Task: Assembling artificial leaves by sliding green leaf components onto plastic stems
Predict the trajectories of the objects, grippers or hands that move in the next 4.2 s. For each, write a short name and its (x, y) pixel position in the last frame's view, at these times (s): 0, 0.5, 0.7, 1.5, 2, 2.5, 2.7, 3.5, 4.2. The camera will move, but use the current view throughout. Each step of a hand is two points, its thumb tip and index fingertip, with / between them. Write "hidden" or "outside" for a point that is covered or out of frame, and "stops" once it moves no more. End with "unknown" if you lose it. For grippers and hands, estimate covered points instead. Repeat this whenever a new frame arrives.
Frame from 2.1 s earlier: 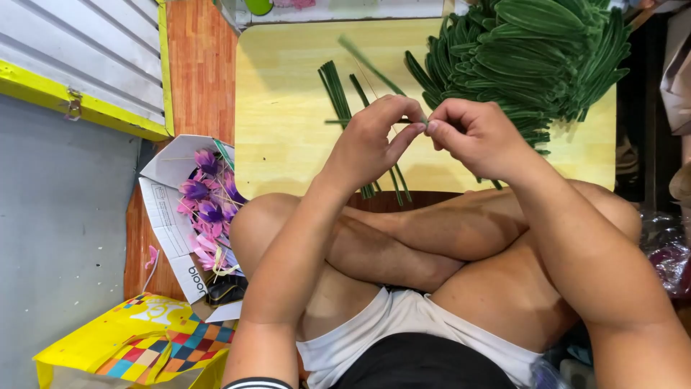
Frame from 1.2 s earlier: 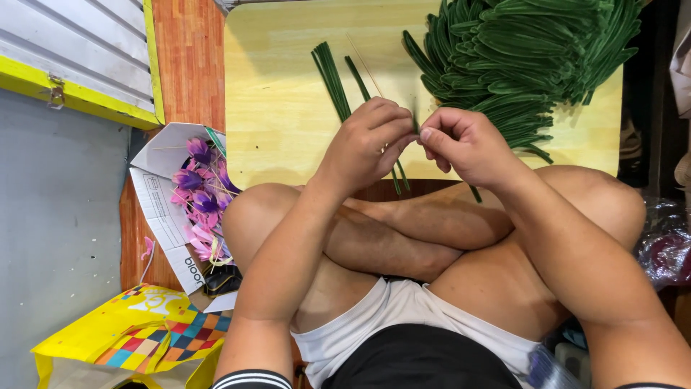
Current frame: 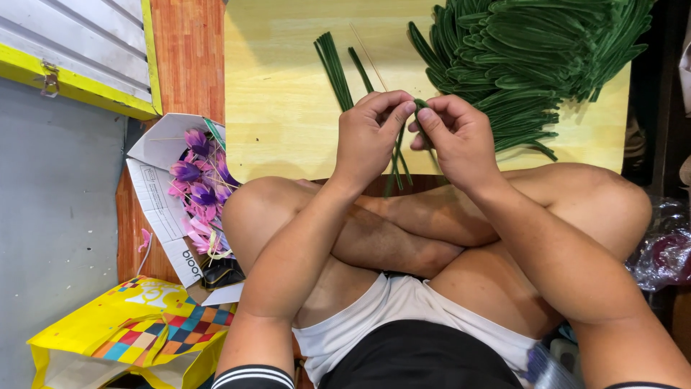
green pipe-cleaner leaf: (424, 125) (432, 147) (450, 153) (442, 130) (414, 104) (414, 66) (403, 78) (391, 81) (394, 133)
left hand: (410, 101)/(413, 99) (407, 106)/(411, 107) (419, 121)/(422, 109) (410, 104)/(412, 107) (362, 79)/(367, 76) (443, 139)/(445, 91) (423, 123)/(440, 90) (390, 118)/(433, 80) (405, 132)/(403, 140)
right hand: (423, 110)/(417, 109) (417, 117)/(411, 114) (426, 119)/(420, 119) (440, 123)/(436, 124) (439, 118)/(437, 126) (447, 99)/(438, 103) (442, 104)/(433, 108) (441, 100)/(443, 90) (413, 129)/(412, 129)

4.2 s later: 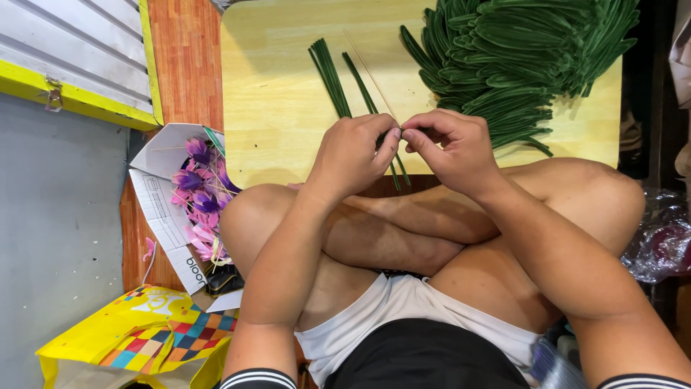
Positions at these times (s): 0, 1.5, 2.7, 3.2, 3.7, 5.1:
green pipe-cleaner leaf: (387, 133) (372, 143) (387, 122) (383, 135) (386, 139) (382, 88)
left hand: (398, 132)/(397, 139) (402, 142)/(394, 153) (397, 115)/(408, 124) (399, 130)/(407, 139) (398, 131)/(400, 144) (415, 124)/(419, 120)
right hand: (405, 128)/(404, 128) (405, 146)/(414, 146) (411, 116)/(422, 123) (407, 129)/(407, 126) (408, 138)/(410, 134) (404, 126)/(405, 144)

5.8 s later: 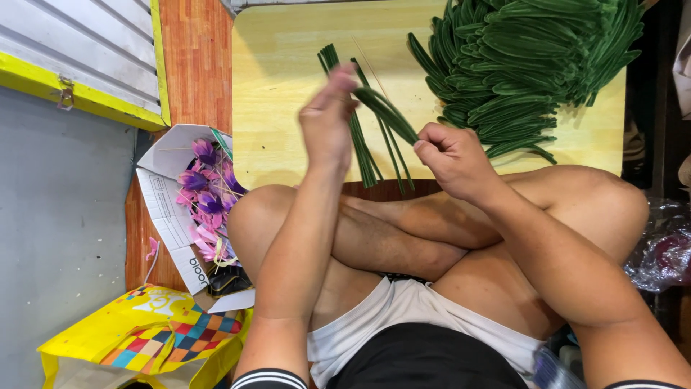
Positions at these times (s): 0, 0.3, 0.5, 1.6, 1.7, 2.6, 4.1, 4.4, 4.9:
green pipe-cleaner leaf: (388, 112) (572, 9) (627, 12) hidden hidden hidden hidden hidden hidden
small bunch of green pipe cleaners: (385, 132) (385, 132) (385, 132) (377, 110) (370, 123) (361, 130) (344, 132) (343, 134) (339, 129)
left hand: (349, 75)/(352, 75) (334, 78)/(340, 75) (359, 84)/(363, 85) (370, 89)/(354, 93) (355, 77)/(361, 87) (352, 92)/(374, 96) (331, 98)/(332, 104) (328, 97)/(329, 104) (322, 93)/(323, 101)
right hand: (418, 143)/(428, 158) (584, 22)/(589, 30) outside/(632, 7) (388, 132)/(391, 134) (379, 145)/(380, 145) (369, 163)/(375, 180) (367, 163)/(356, 156) (369, 158)/(368, 175) (366, 162)/(361, 150)

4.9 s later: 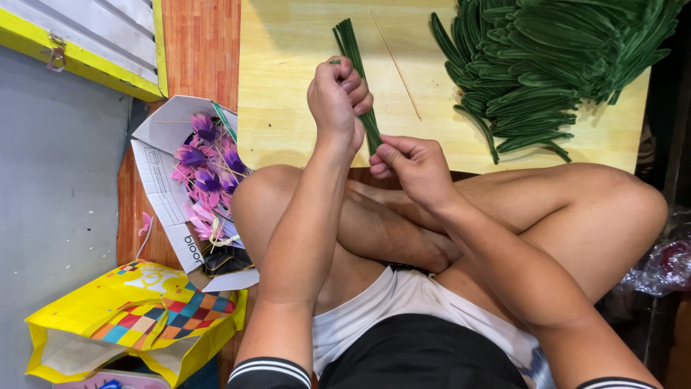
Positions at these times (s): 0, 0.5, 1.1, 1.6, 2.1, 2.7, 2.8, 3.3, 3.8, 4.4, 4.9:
small bunch of green pipe cleaners: (361, 110) (431, 60) (424, 72) (422, 78) (423, 97) (413, 97) (401, 92) (408, 94) (433, 107) (424, 128) (429, 124)
left hand: (341, 70)/(343, 78) (427, 104)/(422, 103) (414, 99)/(414, 101) (415, 96)/(408, 89) (423, 102)/(427, 88) (406, 95)/(395, 91) (390, 88)/(376, 88) (396, 91)/(374, 87) (421, 107)/(436, 100) (425, 124)/(419, 140) (429, 121)/(436, 119)
right hand: (381, 147)/(375, 135) (428, 109)/(430, 111) (431, 103)/(433, 107) (430, 108)/(440, 108) (437, 112)/(434, 114) (423, 117)/(429, 111) (429, 119)/(430, 115) (424, 110)/(422, 115) (445, 111)/(441, 111) (434, 126)/(428, 128) (439, 125)/(430, 129)

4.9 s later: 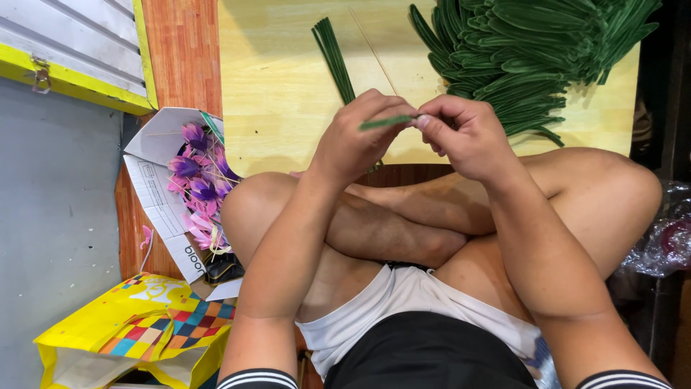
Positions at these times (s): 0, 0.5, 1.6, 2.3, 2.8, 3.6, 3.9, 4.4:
small bunch of green pipe cleaners: (412, 119) (410, 122) (405, 106) (412, 122) (400, 112) (410, 66) (400, 76) (399, 82)
left hand: (412, 116)/(417, 114) (407, 127)/(406, 130) (394, 95)/(396, 91) (390, 97)/(395, 95) (365, 84)/(369, 78) (429, 141)/(432, 93) (422, 133)/(432, 94) (414, 112)/(431, 82)
right hand: (423, 119)/(415, 124) (423, 102)/(391, 99) (409, 103)/(406, 102) (412, 127)/(410, 120) (411, 122)/(405, 122) (442, 100)/(430, 109) (436, 106)/(424, 111) (438, 103)/(440, 96)

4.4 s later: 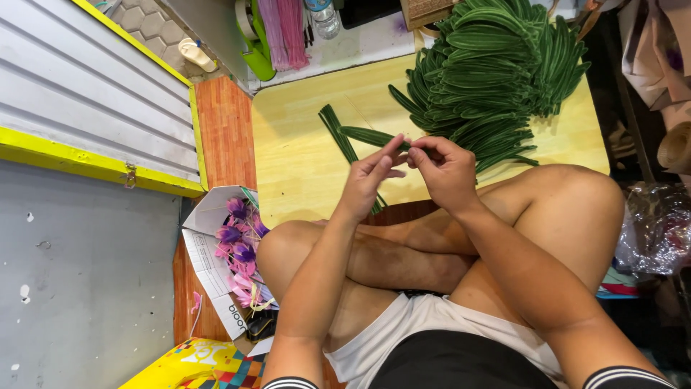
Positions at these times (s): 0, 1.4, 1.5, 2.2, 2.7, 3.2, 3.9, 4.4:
small bunch of green pipe cleaners: (377, 138) (376, 178) (376, 179) (377, 164) (395, 175) (380, 174) (380, 180) (374, 142)
left hand: (390, 157)/(400, 135) (385, 175)/(389, 181) (387, 175)/(389, 181) (390, 157)/(390, 161) (407, 173)/(407, 178) (391, 170)/(395, 175) (393, 179)/(394, 184) (397, 163)/(395, 150)
right hand: (410, 148)/(410, 143) (406, 176)/(405, 175) (406, 179)/(407, 178) (399, 169)/(399, 168) (412, 171)/(411, 175) (394, 167)/(399, 168) (400, 174)/(404, 179) (403, 169)/(398, 176)

